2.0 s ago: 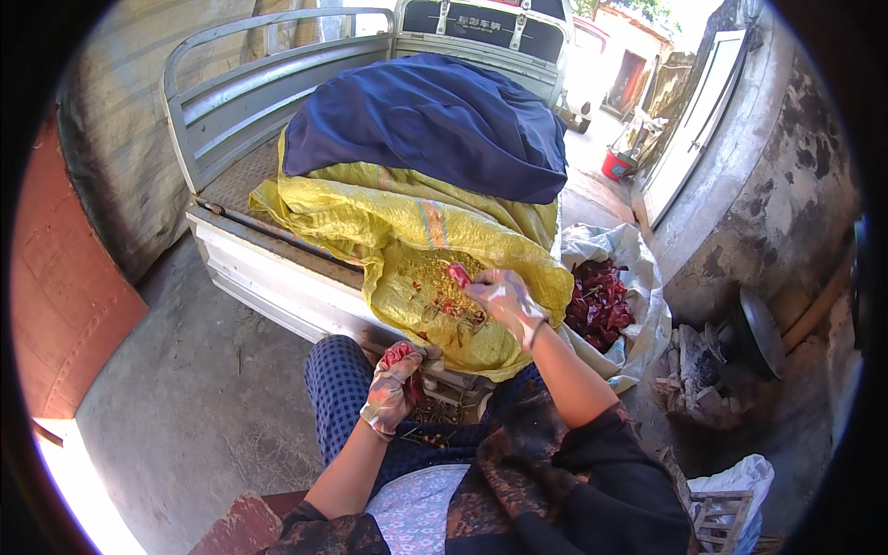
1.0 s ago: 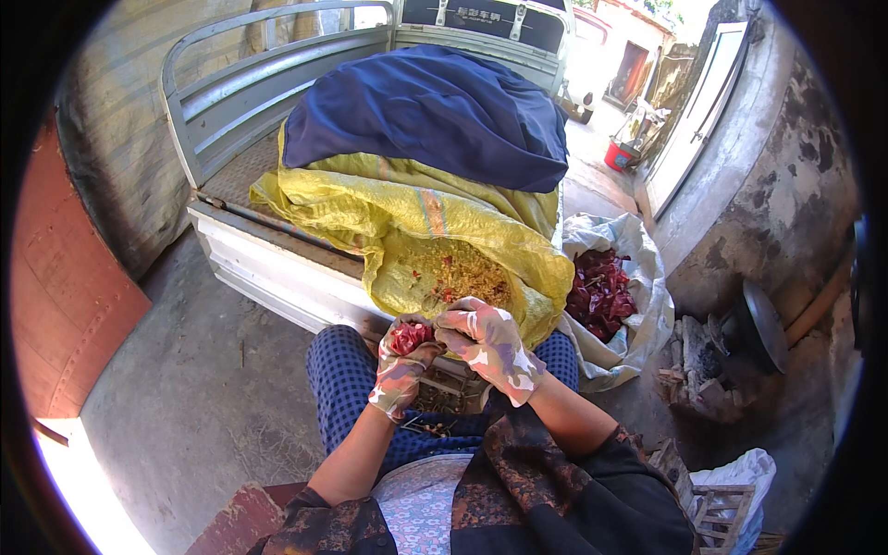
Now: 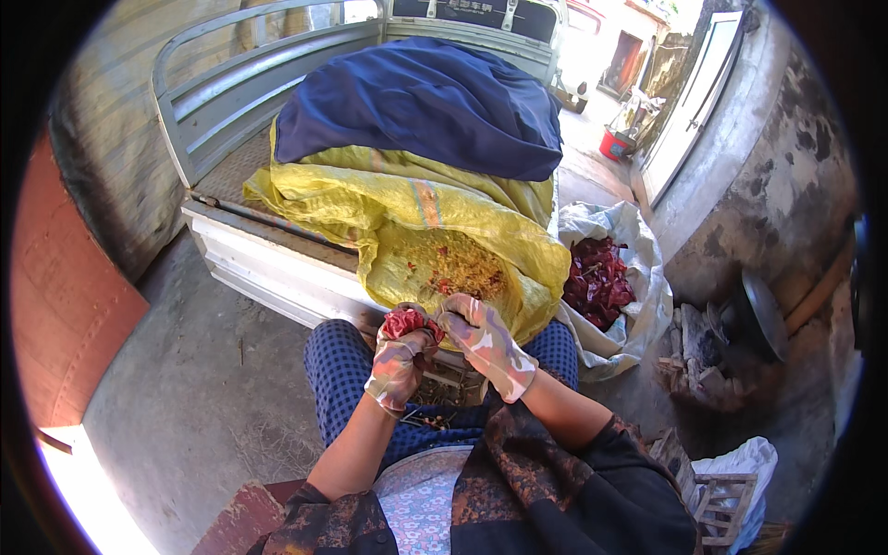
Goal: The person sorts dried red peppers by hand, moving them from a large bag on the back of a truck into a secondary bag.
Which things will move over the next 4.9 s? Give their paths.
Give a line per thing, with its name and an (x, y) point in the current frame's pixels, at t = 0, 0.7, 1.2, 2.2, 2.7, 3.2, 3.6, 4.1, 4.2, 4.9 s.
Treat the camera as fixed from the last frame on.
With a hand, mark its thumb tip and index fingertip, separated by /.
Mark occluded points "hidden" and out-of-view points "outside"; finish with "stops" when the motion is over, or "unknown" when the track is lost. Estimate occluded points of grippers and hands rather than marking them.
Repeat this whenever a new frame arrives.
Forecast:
bunch of dried red peppers: (408, 325) (397, 321) (417, 326) (501, 316) hidden hidden hidden hidden hidden hidden
left hand: (427, 339)/(420, 322) (417, 335)/(407, 313) (428, 335)/(428, 299) (485, 360)/(487, 316) (447, 383)/(459, 348) (438, 389)/(452, 362) (432, 393)/(448, 367) (425, 401)/(439, 376) (423, 402)/(438, 377) (418, 405)/(435, 383)
right hand: (447, 319)/(439, 318) (535, 261)/(532, 270) (479, 340)/(467, 324) (504, 338)/(512, 298) (611, 284)/(613, 279) (584, 285)/(581, 281) (581, 282)/(581, 277) (570, 293)/(573, 293) (571, 291)/(574, 289) (568, 296)/(579, 285)

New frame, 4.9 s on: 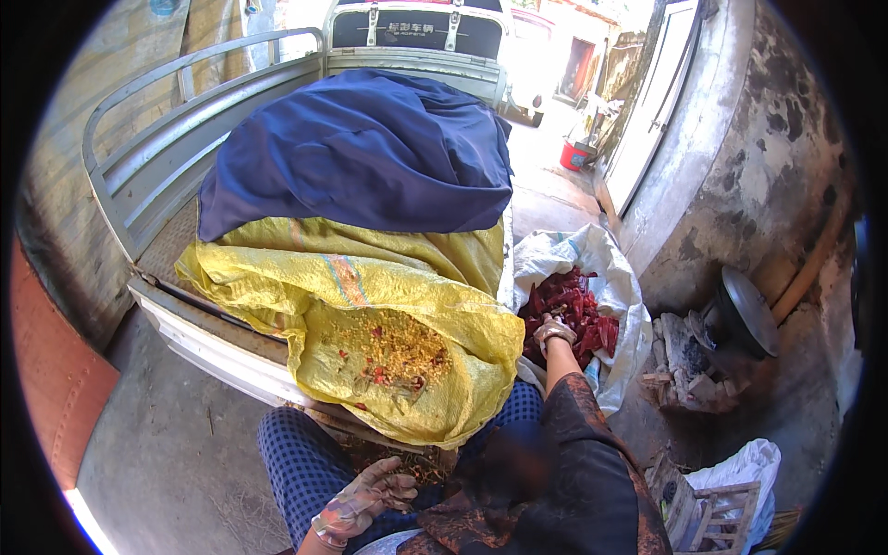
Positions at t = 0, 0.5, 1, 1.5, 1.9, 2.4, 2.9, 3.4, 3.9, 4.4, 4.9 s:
yellow woven sack: (361, 305) (361, 305) (361, 305) (361, 305) (361, 305) (351, 293) (338, 290) (341, 298) (343, 310) (341, 322) (341, 322)
bunch of dried red peppers: hidden hidden hidden hidden hidden hidden hidden (388, 296) (390, 327) (385, 342) (373, 409)
left hand: (374, 494)/(391, 465) (378, 501)/(390, 469) (372, 496)/(390, 469) (365, 477)/(387, 447) (381, 458)/(372, 420) (370, 390)/(372, 359) (370, 393)/(374, 367) (372, 400)/(359, 364) (367, 396)/(360, 364) (374, 409)/(360, 374) (388, 416)/(381, 389)
right hand: (537, 338)/(548, 322) (540, 348)/(545, 321) (551, 328)/(565, 314) (585, 319)/(585, 316) (463, 415)/(451, 410) (395, 249)/(402, 215) (350, 236)/(360, 202) (384, 284)/(380, 266) (395, 301)/(386, 290) (412, 344)/(401, 324) (387, 421)/(378, 399)

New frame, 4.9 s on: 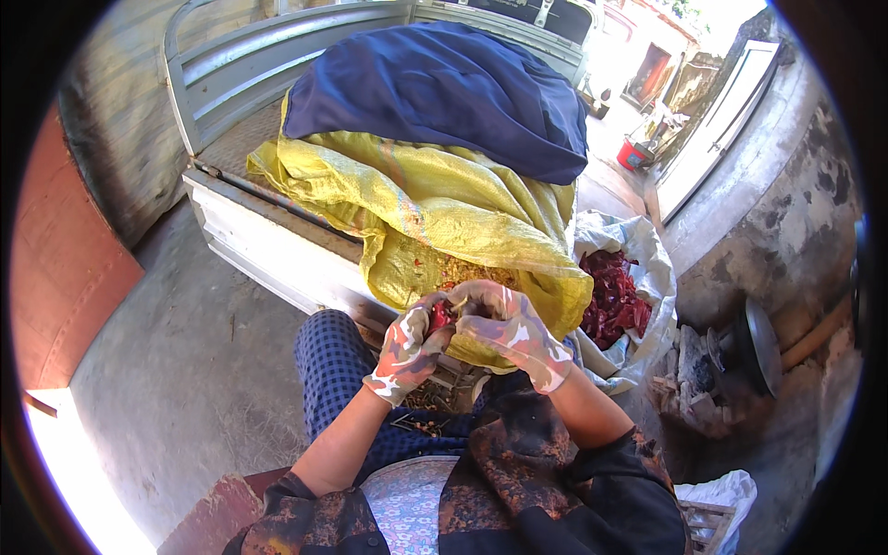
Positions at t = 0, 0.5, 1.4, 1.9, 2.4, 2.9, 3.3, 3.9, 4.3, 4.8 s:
bunch of dried red peppers: (441, 316) (444, 340) (426, 342) (435, 358) (419, 355) (396, 344) (402, 354) (405, 348) (414, 343) (421, 349)
left hand: (450, 328)/(448, 302) (458, 358)/(463, 326) (429, 357)/(437, 345) (447, 380)/(447, 357) (438, 374)/(436, 356) (414, 363)/(413, 344) (420, 371)/(416, 352) (425, 361)/(425, 346) (435, 359)/(436, 325) (438, 367)/(443, 339)
right hand: (461, 325)/(453, 305) (459, 350)/(450, 333) (464, 324)/(456, 329) (529, 202)/(532, 179) (484, 313)/(467, 286) (474, 300)/(469, 292) (500, 252)/(500, 229) (498, 289)/(489, 275) (439, 341)/(433, 333) (447, 342)/(437, 326)

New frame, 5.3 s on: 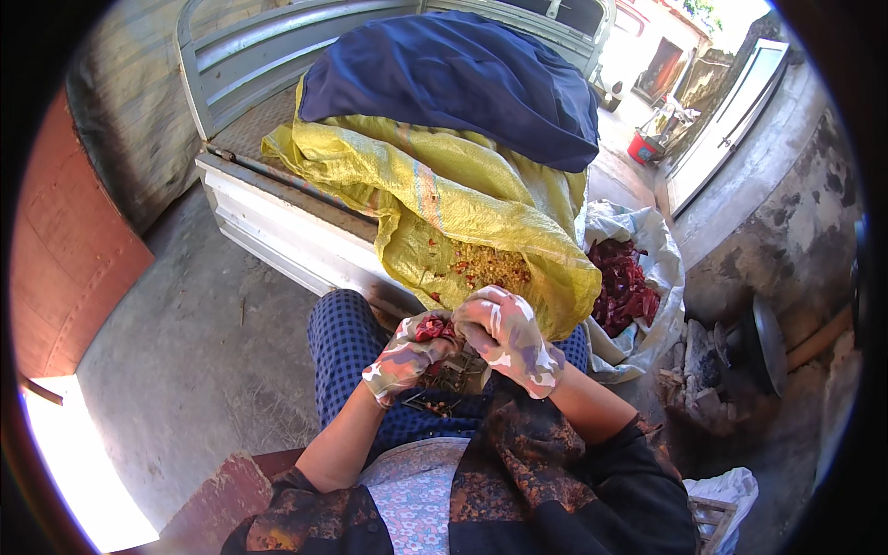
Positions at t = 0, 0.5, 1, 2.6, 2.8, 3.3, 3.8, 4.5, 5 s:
bunch of dried red peppers: (434, 330) (436, 334) (411, 322) (415, 305) (414, 308) (420, 320) (391, 311) (403, 321) (420, 304)
left hand: (450, 351)/(457, 328) (449, 352)/(454, 335) (424, 341)/(434, 319) (433, 321)/(431, 291) (443, 324)/(438, 288) (443, 340)/(442, 313) (416, 328)/(415, 307) (425, 339)/(427, 316) (451, 323)/(449, 293)
right hand: (465, 331)/(458, 320) (464, 313)/(460, 316) (467, 330)/(459, 324) (460, 304)/(452, 283) (449, 307)/(439, 296) (441, 304)/(439, 298) (459, 310)/(443, 303) (522, 223)/(522, 222) (504, 255)/(504, 263)

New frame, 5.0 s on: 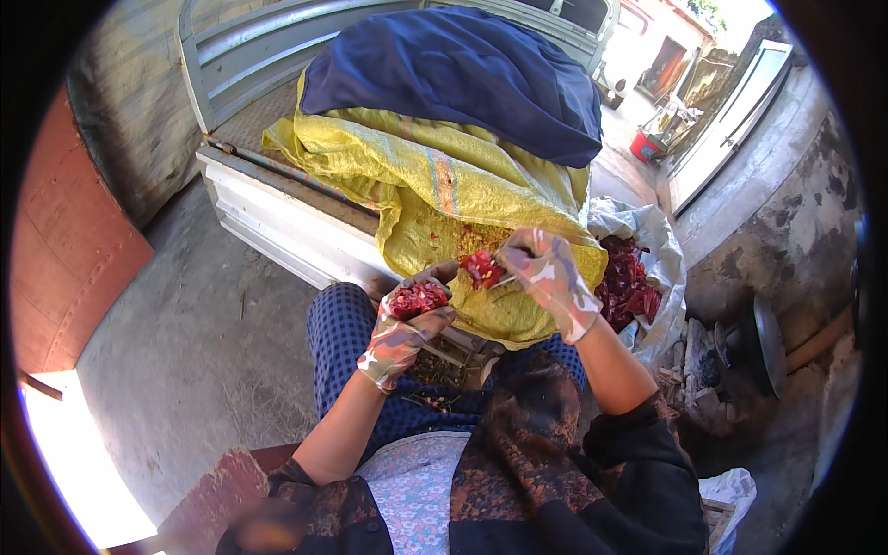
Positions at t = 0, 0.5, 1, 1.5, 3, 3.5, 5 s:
bunch of dried red peppers: (419, 300) (425, 298) (416, 306) (415, 308) (412, 309) (405, 312) (419, 325)
left hand: (450, 319)/(448, 288) (452, 319)/(450, 276) (433, 330)/(443, 301) (446, 331)/(449, 306) (437, 311)/(425, 286) (419, 315)/(428, 313) (446, 335)/(442, 313)
right hand: (504, 250)/(503, 259) (462, 305)/(465, 295) (458, 312)/(442, 294) (451, 305)/(448, 299) (460, 284)/(457, 300) (439, 309)/(440, 298) (449, 315)/(446, 302)

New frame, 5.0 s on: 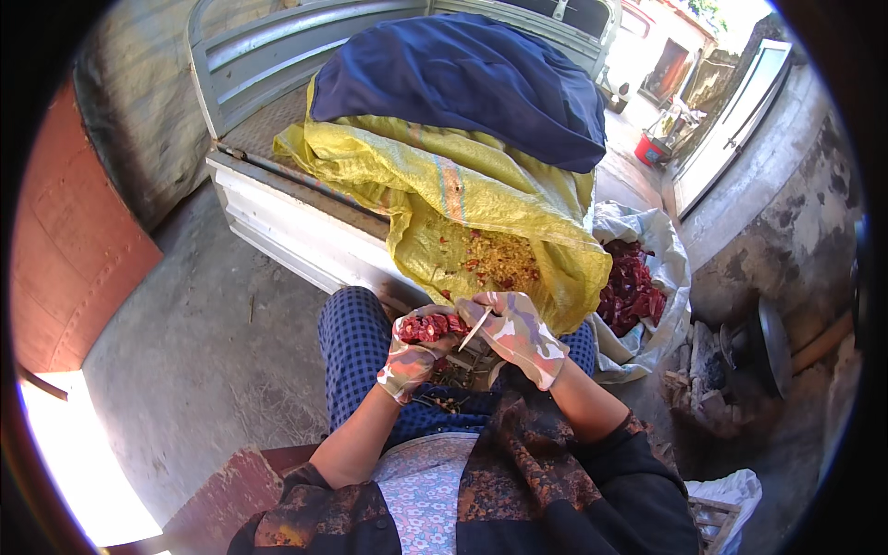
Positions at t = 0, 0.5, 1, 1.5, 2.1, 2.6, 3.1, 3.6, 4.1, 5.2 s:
bunch of dried red peppers: (429, 327) (427, 314) (408, 315) (405, 311) (425, 315) (461, 325) (544, 312) hidden hidden hidden
left hand: (455, 337)/(451, 315) (452, 324)/(447, 300) (420, 318)/(411, 322) (411, 314)/(405, 314) (429, 309)/(444, 303) (447, 327)/(490, 305) (498, 366)/(515, 328) (484, 348)/(502, 317) (469, 337)/(483, 315) (469, 309)/(464, 266)
right hand: (458, 316)/(455, 304) (476, 284)/(478, 313) (488, 286)/(478, 305) (465, 361)/(456, 350) (430, 358)/(450, 289) (450, 361)/(459, 293) (535, 333)/(556, 282) (647, 267)/(649, 257) (515, 173)/(517, 155) (466, 268)/(462, 270)

